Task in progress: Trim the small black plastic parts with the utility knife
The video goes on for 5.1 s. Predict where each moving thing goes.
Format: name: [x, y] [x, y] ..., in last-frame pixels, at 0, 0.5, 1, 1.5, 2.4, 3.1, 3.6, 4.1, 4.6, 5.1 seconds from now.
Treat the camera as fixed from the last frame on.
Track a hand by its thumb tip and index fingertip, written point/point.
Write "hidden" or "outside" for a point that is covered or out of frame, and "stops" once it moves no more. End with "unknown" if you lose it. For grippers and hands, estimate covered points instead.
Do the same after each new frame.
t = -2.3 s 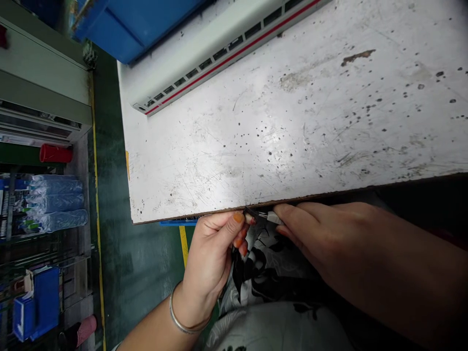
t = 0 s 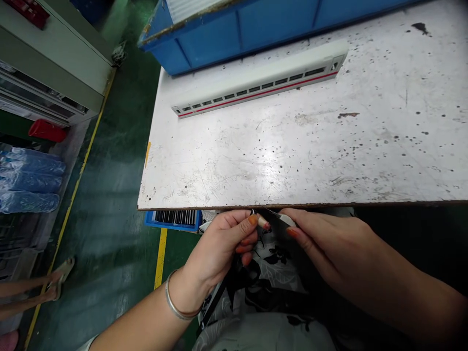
utility knife with white-wrapped handle: [286, 221] [281, 222] [276, 222] stops
long thin black plastic strip: [227, 278] [233, 260] [252, 212] stops
left hand: [260, 215]/[267, 230] [256, 212]/[268, 227] [257, 210]/[261, 232] [256, 210]/[265, 226] [256, 211]/[262, 229] [257, 211]/[262, 231] [256, 211]/[263, 231] [253, 206]/[252, 233] [250, 207]/[262, 228] [251, 210]/[260, 232]

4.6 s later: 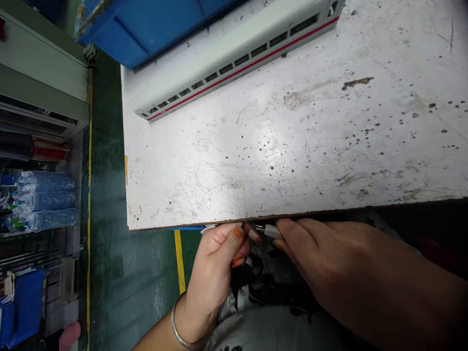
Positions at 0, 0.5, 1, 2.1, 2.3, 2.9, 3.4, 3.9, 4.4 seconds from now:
long thin black plastic strip: [243, 226] [243, 226] [243, 226] [244, 225] [244, 226] [234, 279] stops
left hand: [241, 222]/[258, 242] [242, 224]/[256, 247] [241, 223]/[257, 248] [242, 223]/[257, 245] [242, 222]/[256, 245] [242, 222]/[254, 245] [243, 223]/[250, 252] [244, 223]/[253, 248] [244, 222]/[256, 246]

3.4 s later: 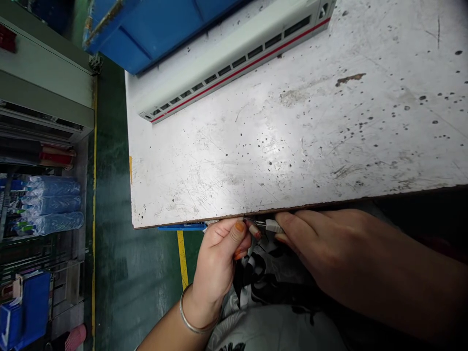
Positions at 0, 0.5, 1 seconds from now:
right hand: [309, 242]/[293, 251] [315, 248]/[285, 235] [310, 246]/[296, 252]

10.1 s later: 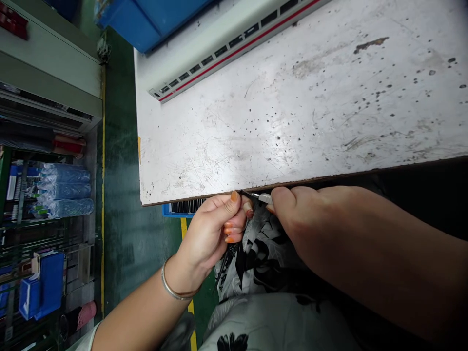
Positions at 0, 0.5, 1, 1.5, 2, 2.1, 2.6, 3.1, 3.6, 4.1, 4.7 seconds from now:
utility knife with white-wrapped handle: hidden hidden [285, 190] [292, 198] [289, 212] [290, 210] [282, 200] [281, 208] [278, 198] [279, 201] [279, 205]
long thin black plastic strip: [228, 253] [228, 201] [216, 262] [228, 206] [185, 284] [188, 285] [189, 281] [223, 257] [248, 197] stops
left hand: [240, 192]/[246, 218] [234, 200]/[240, 232] [236, 202]/[253, 226] [234, 213]/[255, 215] [201, 214]/[248, 214] [202, 211]/[246, 216] [199, 194]/[233, 208] [244, 203]/[256, 216] [249, 196]/[260, 210] [250, 195]/[261, 212] [250, 195]/[256, 216]

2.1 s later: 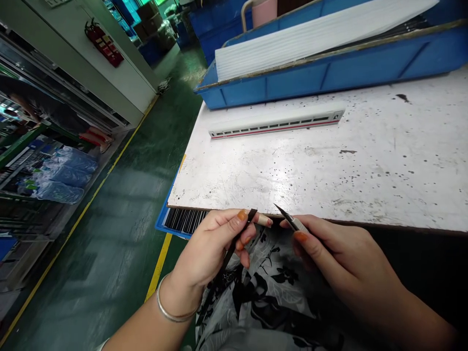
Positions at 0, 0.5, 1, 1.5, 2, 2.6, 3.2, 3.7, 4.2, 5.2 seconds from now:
utility knife with white-wrapped handle: [299, 226] [294, 221] [290, 229] [287, 224] [286, 228] [285, 233] [286, 231] [286, 230] [287, 229] [285, 232]
long thin black plastic strip: [228, 256] [226, 258] [242, 256] [263, 220] stops
left hand: [250, 211]/[272, 223] [242, 203]/[263, 217] [264, 220]/[269, 233] [265, 219]/[270, 233] [266, 219]/[270, 235] [266, 219]/[267, 236] [266, 219]/[269, 234] [265, 218]/[271, 233] [265, 219]/[265, 237] [265, 219]/[267, 237]
right hand: [297, 230]/[285, 237] [291, 226]/[282, 232] [294, 235]/[298, 252] [293, 230]/[286, 235] [299, 235]/[291, 243] [307, 247]/[288, 244] [302, 244]/[286, 238] [308, 243]/[288, 240] [303, 240]/[289, 242] [311, 249]/[294, 251]

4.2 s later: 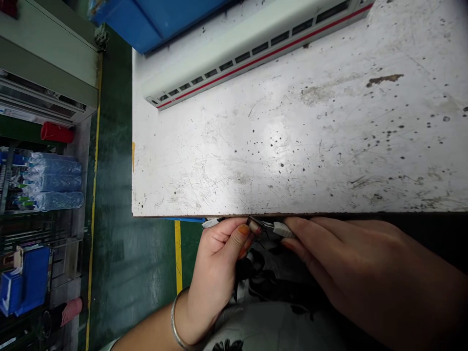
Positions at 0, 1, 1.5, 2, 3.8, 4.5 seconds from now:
long thin black plastic strip: [248, 222] [248, 222] [249, 222] [248, 222] [237, 274] [237, 281]
left hand: [248, 222]/[252, 246] [248, 222]/[255, 243] [248, 222]/[259, 236] [249, 222]/[257, 241] [249, 222]/[258, 237] [250, 221]/[260, 236]
right hand: [304, 247]/[284, 247] [314, 252]/[292, 258] [307, 259]/[282, 254] unknown

